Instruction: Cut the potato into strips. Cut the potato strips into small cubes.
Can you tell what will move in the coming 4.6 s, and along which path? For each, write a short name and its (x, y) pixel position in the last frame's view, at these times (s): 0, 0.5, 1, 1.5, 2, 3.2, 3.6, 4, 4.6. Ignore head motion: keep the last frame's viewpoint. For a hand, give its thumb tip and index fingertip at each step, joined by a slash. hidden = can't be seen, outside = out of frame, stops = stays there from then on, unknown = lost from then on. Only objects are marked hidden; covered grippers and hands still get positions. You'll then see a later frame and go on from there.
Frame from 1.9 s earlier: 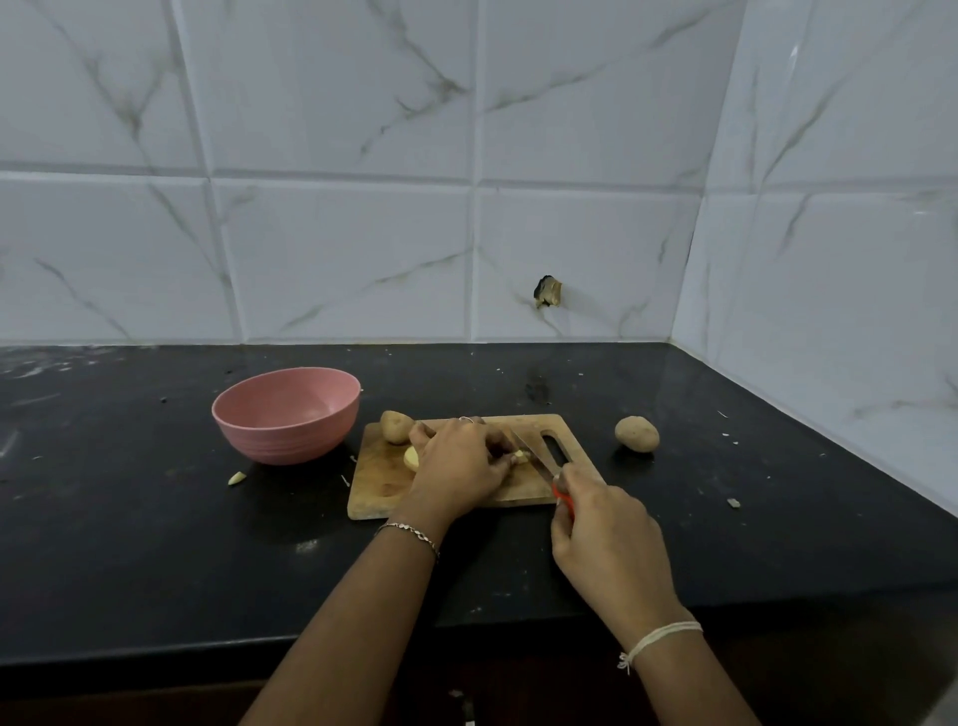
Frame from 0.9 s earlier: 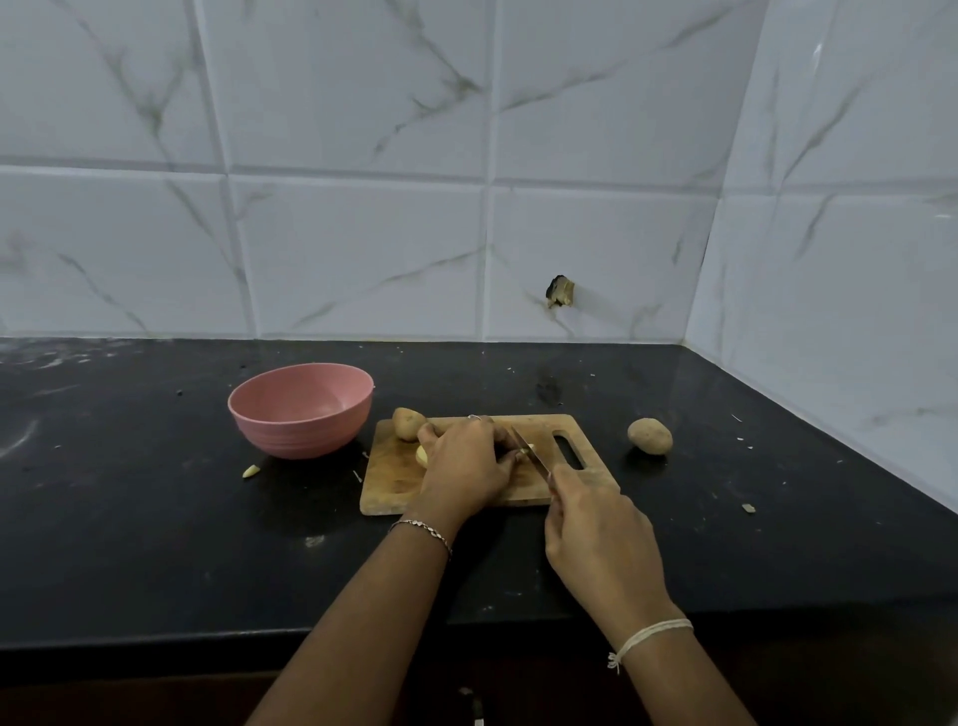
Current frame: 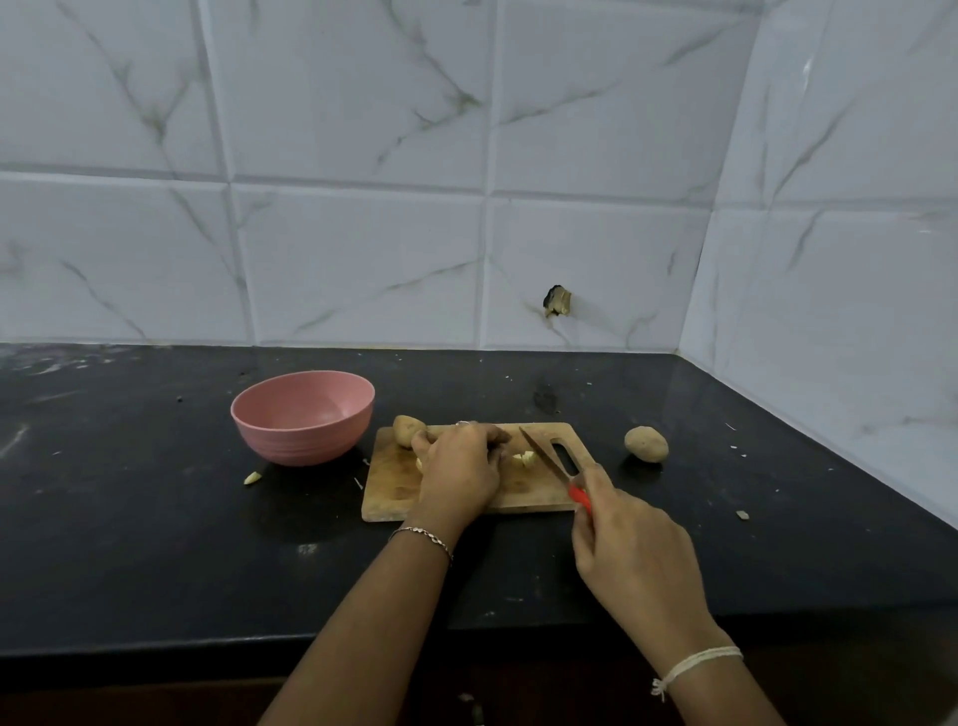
knife with red handle: (563, 476) (567, 475) (553, 449) (570, 422) (561, 440) (524, 471) (527, 477) (516, 471) (528, 478)
potato strip: (524, 458) (527, 451) (532, 436) stops
potato strip: hidden hidden hidden hidden (479, 445) (511, 459) stops
left hand: (500, 438)/(509, 428) (486, 446)/(468, 435) (480, 441)/(482, 433) (481, 444)/(474, 433) (476, 437)/(458, 437) (506, 452)/(503, 449) (500, 454)/(492, 455) (500, 452)/(494, 455) (469, 436)/(472, 424)
right hand: (563, 499)/(565, 460) (581, 487)/(566, 466) (569, 456)/(554, 437) (584, 438)/(583, 420) (579, 456)/(577, 441) (529, 504)/(522, 486) (538, 495)/(528, 487) (524, 502)/(515, 487) (540, 506)/(531, 483)

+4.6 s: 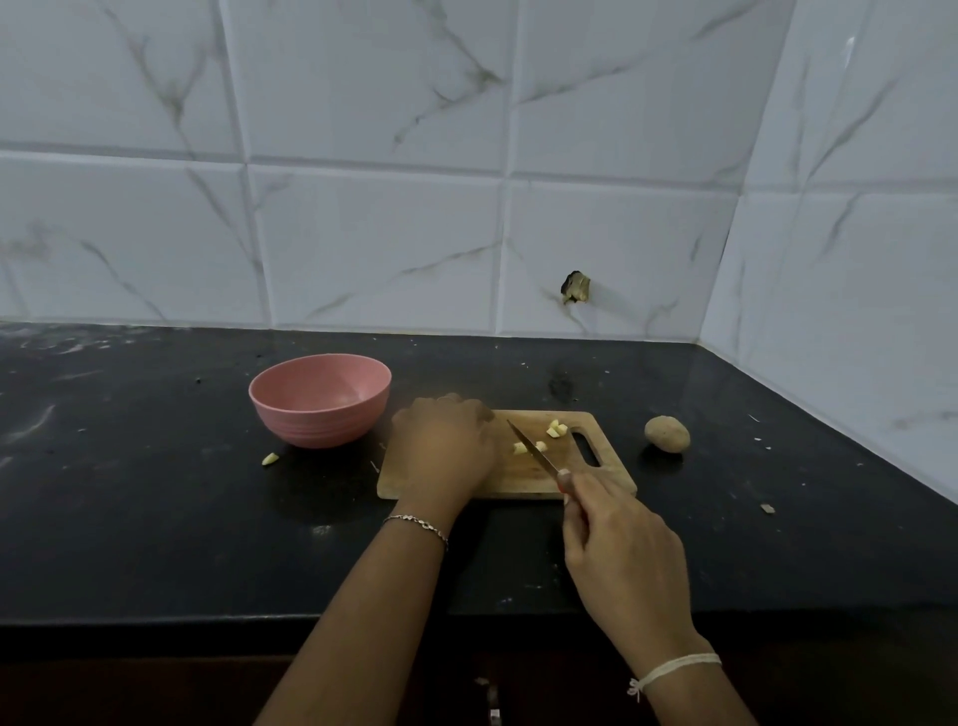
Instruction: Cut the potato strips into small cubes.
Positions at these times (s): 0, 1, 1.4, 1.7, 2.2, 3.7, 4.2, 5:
knife with red handle: (548, 466) (535, 468) (555, 466) (569, 480) (576, 447) (582, 434) (590, 421) (552, 452)
potato strip: (525, 448) (529, 449) (535, 444) (535, 449) (537, 428) hidden hidden hidden
potato strip: hidden hidden hidden hidden hidden hidden (517, 416) (521, 450)
left hand: (487, 422)/(489, 410) (513, 439)/(509, 440) (507, 432)/(506, 433) (477, 412)/(487, 406) (478, 425)/(485, 405) (534, 431)/(547, 398) (512, 415)/(523, 409) (521, 442)/(506, 446)
right hand: (560, 494)/(551, 470) (541, 498)/(533, 474) (571, 482)/(560, 472) (589, 501)/(571, 466) (593, 454)/(579, 435) (590, 436)/(585, 430) (602, 434)/(597, 434) (578, 465)/(577, 472)

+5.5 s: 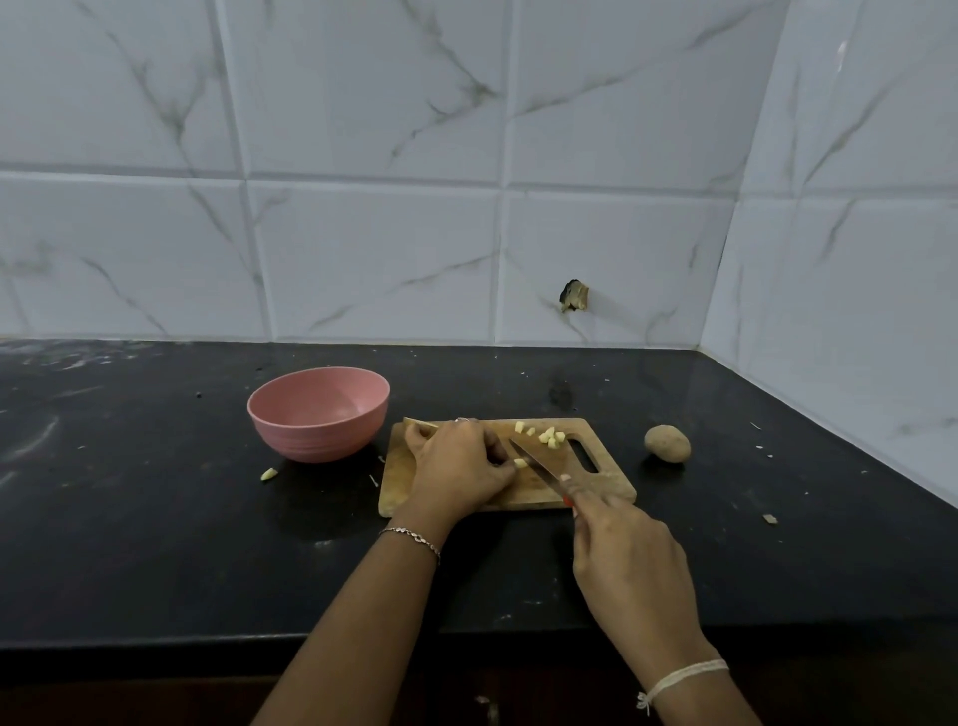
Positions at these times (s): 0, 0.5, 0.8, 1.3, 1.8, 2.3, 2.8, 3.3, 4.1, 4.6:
knife with red handle: (549, 477) (538, 475) (536, 475) (535, 476) (527, 472) (551, 486) (562, 452) (563, 451) (560, 458) (561, 466)
potato strip: (519, 463) (517, 463) (521, 463) (520, 461) (519, 458) (518, 458) (528, 431) hidden hidden hidden
left hand: (511, 453)/(502, 468) (514, 454)/(506, 467) (510, 453)/(500, 465) (507, 451)/(504, 460) (507, 450)/(500, 461) (444, 424)/(466, 417) (450, 438)/(454, 427) (459, 447)/(456, 418) (446, 439)/(439, 423) (524, 435)/(526, 424)
right hand: (568, 498)/(559, 443) (551, 507)/(538, 453) (552, 506)/(537, 472) (544, 506)/(531, 471) (536, 519)/(525, 487) (584, 504)/(552, 466) (587, 460)/(558, 439) (582, 466)/(572, 428) (578, 473)/(568, 439) (577, 482)/(564, 444)

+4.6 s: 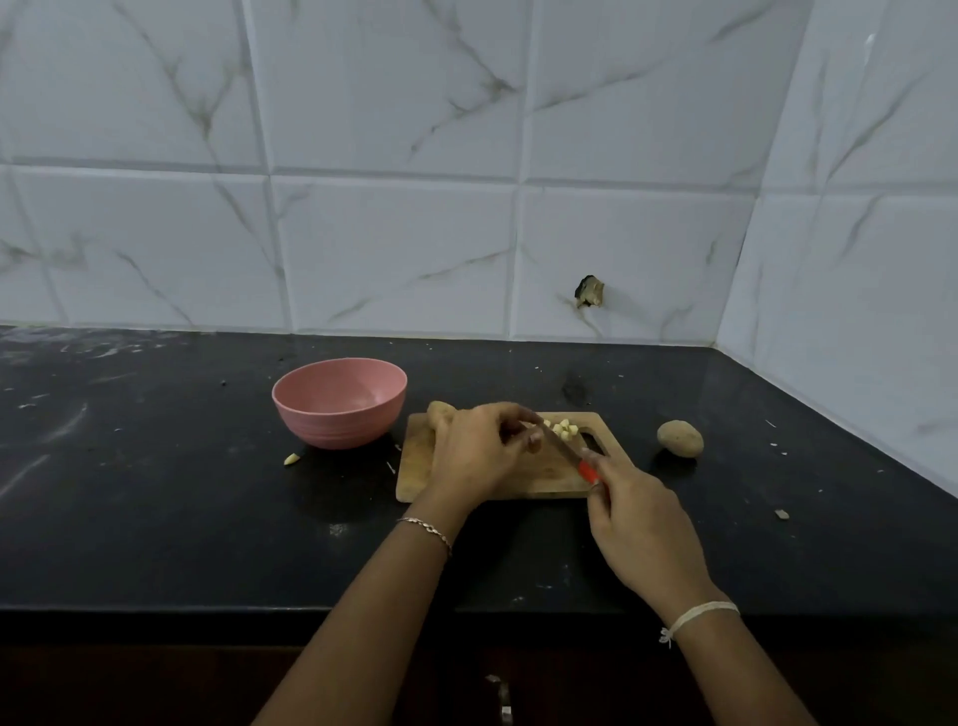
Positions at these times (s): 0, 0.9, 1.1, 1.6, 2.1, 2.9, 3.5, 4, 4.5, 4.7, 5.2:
knife with red handle: (573, 458) (564, 480) (561, 478) (543, 464) (558, 483) (600, 439) (584, 448) (563, 481) (548, 474) (548, 472) (582, 471)
left hand: (537, 427)/(540, 416) (536, 449)/(523, 455) (533, 449)/(522, 454) (536, 447)/(521, 456) (536, 449)/(523, 456) (512, 437)/(518, 426) (530, 445)/(518, 449) (522, 447)/(518, 449) (522, 449)/(517, 453) (521, 447)/(517, 454) (494, 424)/(500, 422)
right hand: (589, 473)/(577, 436) (573, 494)/(568, 446) (569, 495)/(563, 448) (558, 508)/(545, 452) (587, 544)/(578, 519) (612, 455)/(613, 415) (601, 474)/(586, 431) (579, 491)/(565, 444) (561, 510)/(542, 459) (564, 507)/(550, 485) (598, 496)/(576, 460)

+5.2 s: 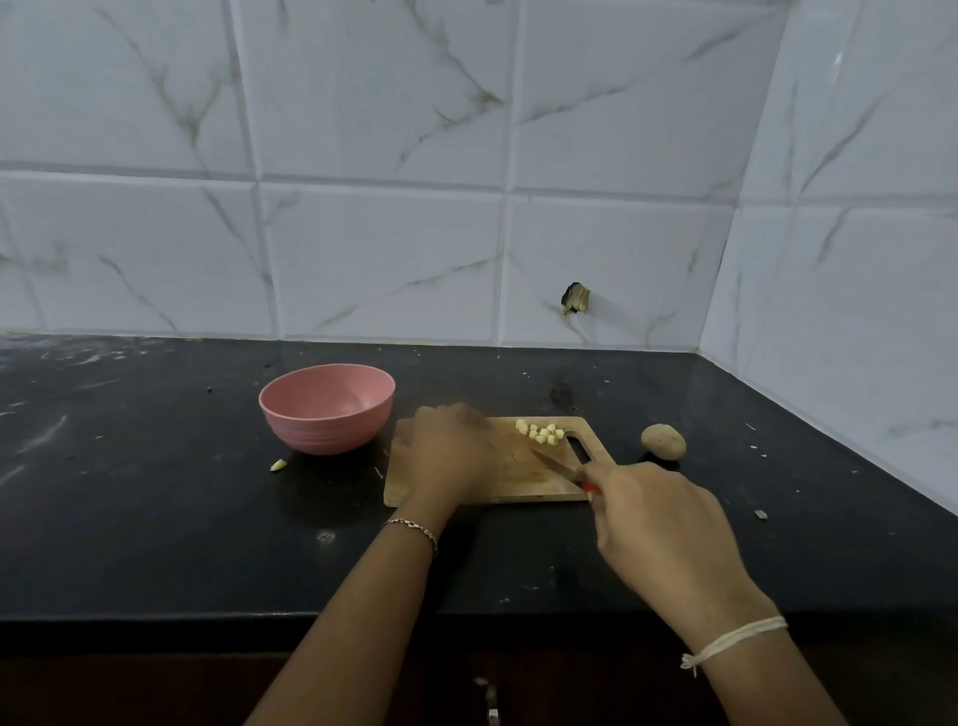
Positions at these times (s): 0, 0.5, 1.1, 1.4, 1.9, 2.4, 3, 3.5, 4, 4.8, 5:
knife with red handle: (567, 473) (544, 472) (545, 465) (537, 469) (522, 454) (540, 467) (518, 463) (535, 473) (531, 468) (540, 474) (547, 457)
left hand: (482, 428)/(488, 426) (487, 438)/(486, 420) (510, 441)/(492, 449) (505, 442)/(495, 445) (502, 441)/(494, 445) (501, 443)/(496, 447) (499, 443)/(496, 447) (504, 442)/(497, 447) (505, 446)/(499, 451) (427, 419)/(439, 414) (436, 434)/(445, 421)
right hand: (583, 498)/(562, 463) (566, 484)/(541, 449) (559, 476)/(546, 437) (549, 483)/(537, 441) (536, 479)/(520, 452) (544, 507)/(540, 442) (527, 491)/(510, 460) (545, 498)/(528, 466) (545, 476)/(525, 463) (561, 482)/(536, 452) (563, 458)/(541, 432)

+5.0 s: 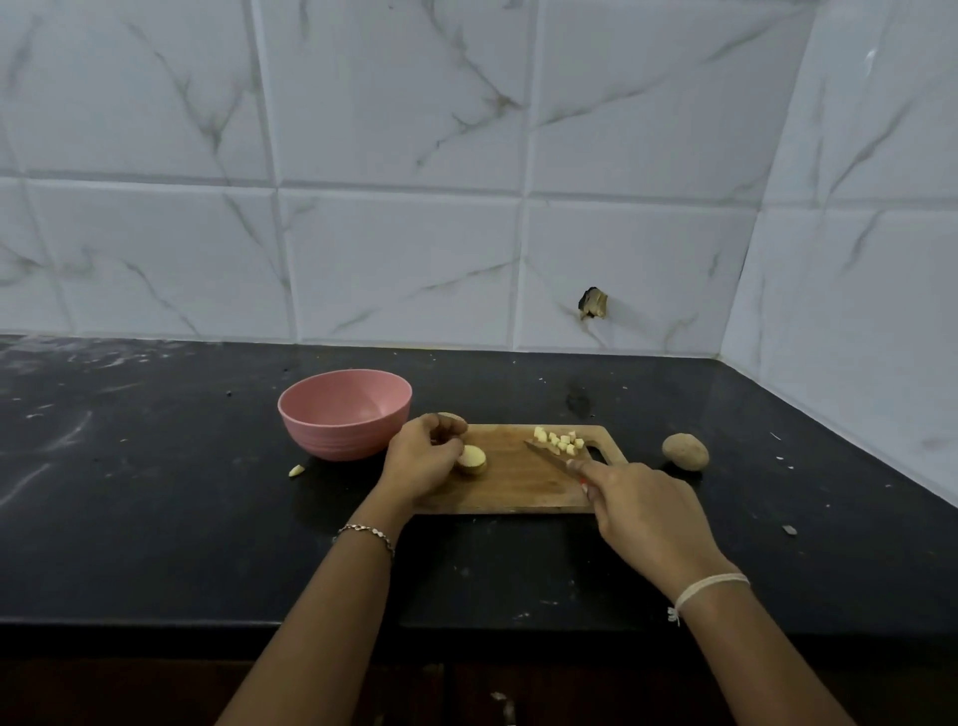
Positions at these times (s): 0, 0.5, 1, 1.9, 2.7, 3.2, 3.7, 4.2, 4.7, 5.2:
knife with red handle: (566, 467) (582, 448) (577, 480) (549, 473) (559, 495) (537, 477) (540, 481) (560, 485) (527, 482) (596, 473)
cut potato half: (470, 460) (469, 455) (531, 469) (531, 469) (526, 469) (525, 468) (523, 467) (525, 468) (489, 479) hidden
left hand: (453, 441)/(462, 428) (481, 461)/(470, 426) (549, 467)/(523, 426) (538, 468)/(523, 454) (527, 468)/(511, 457) (528, 466)/(515, 459) (533, 466)/(514, 463) (470, 438)/(476, 426) (480, 435)/(484, 424) (551, 473)/(557, 461)
right hand: (583, 468)/(560, 441) (599, 466)/(588, 430) (595, 488)/(580, 450) (564, 495)/(543, 449) (563, 524)/(565, 485) (549, 514)/(536, 481) (553, 527)/(537, 478) (568, 512)/(559, 483) (530, 490)/(531, 475) (604, 492)/(602, 476)

